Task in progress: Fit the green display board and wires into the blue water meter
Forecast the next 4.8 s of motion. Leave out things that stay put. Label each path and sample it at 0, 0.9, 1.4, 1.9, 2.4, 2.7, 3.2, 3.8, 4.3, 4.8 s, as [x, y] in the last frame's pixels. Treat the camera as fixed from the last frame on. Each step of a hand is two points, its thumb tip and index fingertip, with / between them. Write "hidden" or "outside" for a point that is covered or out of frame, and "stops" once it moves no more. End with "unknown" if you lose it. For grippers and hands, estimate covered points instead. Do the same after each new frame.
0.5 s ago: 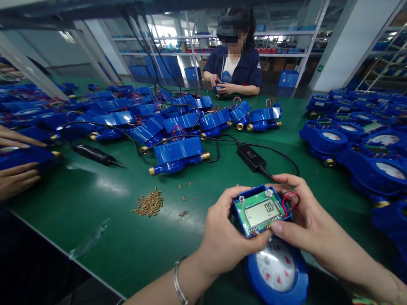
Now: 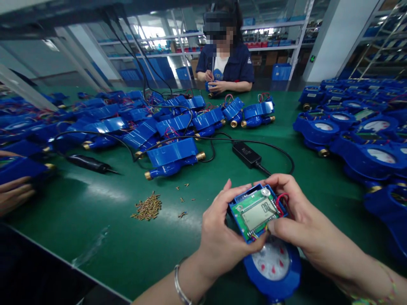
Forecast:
right hand: [270, 225]/[264, 189] [265, 229]/[262, 190] [265, 229]/[262, 189] [265, 231]/[261, 190] [256, 239]/[263, 176] [254, 230]/[272, 175] [261, 230]/[268, 177] [274, 216]/[270, 226] [278, 218]/[267, 226] [278, 214]/[268, 225]

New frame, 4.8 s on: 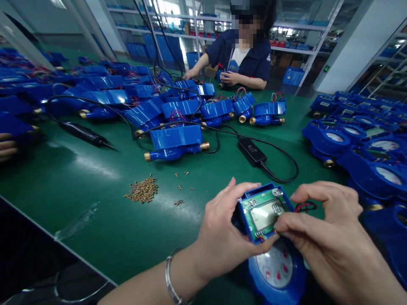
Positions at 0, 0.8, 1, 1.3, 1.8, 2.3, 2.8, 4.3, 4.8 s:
green LCD display board in blue tray: [265, 213] [262, 208] [261, 207] [259, 208] [258, 208] [260, 211] [262, 210] hidden hidden
left hand: [277, 234]/[262, 188] [273, 228]/[259, 186] [270, 227]/[256, 184] [270, 229]/[257, 186] [270, 228]/[253, 186] [271, 229]/[256, 188] [271, 228]/[257, 188] unknown
right hand: [292, 216]/[278, 226] [291, 218]/[288, 217] [290, 216]/[286, 219] [282, 217]/[276, 222] [279, 218]/[271, 219] [277, 220]/[272, 229] [280, 222]/[281, 205] unknown

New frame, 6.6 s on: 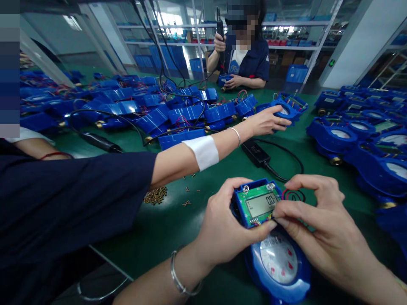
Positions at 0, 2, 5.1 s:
green LCD display board in blue tray: [259, 203] hidden [253, 208]

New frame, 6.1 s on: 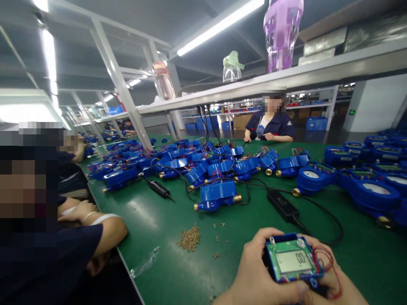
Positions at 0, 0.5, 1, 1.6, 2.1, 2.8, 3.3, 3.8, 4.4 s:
green LCD display board in blue tray: [293, 259] [295, 251] [296, 251] [295, 249] [295, 251] [296, 254] [293, 249] [291, 247] [281, 244]
blue water meter with white dial: [305, 297] outside outside outside outside outside outside stops
left hand: [310, 296]/[285, 240] [310, 278]/[287, 232] [310, 278]/[287, 231] [305, 277]/[288, 230] [304, 279]/[289, 231] [306, 279]/[292, 232] [308, 275]/[288, 230] [305, 272]/[287, 228] [295, 265]/[274, 226]
right hand: [294, 286]/[288, 251] [299, 274]/[288, 257] [298, 270]/[290, 253] [318, 269]/[309, 265] [314, 259]/[306, 262] [314, 260]/[310, 275] [329, 247]/[319, 229] [329, 238]/[320, 242] [320, 242]/[315, 249]

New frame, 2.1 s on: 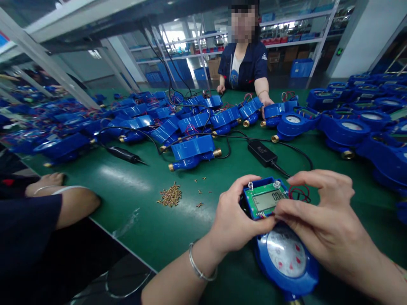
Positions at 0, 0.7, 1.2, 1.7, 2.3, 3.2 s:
green LCD display board in blue tray: [267, 199] [268, 202] [266, 197] [264, 196] [254, 195] [253, 200]
left hand: [273, 219]/[262, 181] [275, 219]/[265, 182] [278, 216]/[262, 181] [275, 215]/[261, 179] [266, 211]/[247, 179] [266, 212]/[246, 182]
right hand: [286, 205]/[277, 209] [285, 206]/[280, 218] [303, 192]/[295, 176] [304, 183]/[292, 187] [292, 187]/[286, 193] [311, 192]/[300, 193]

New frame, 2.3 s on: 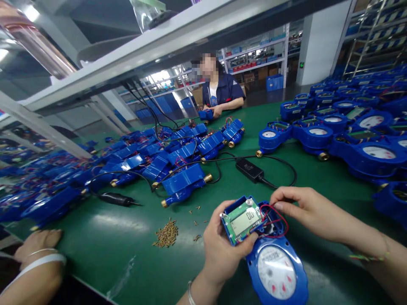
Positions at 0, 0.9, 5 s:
right hand: [274, 205]/[271, 212] [284, 211]/[276, 214] unknown

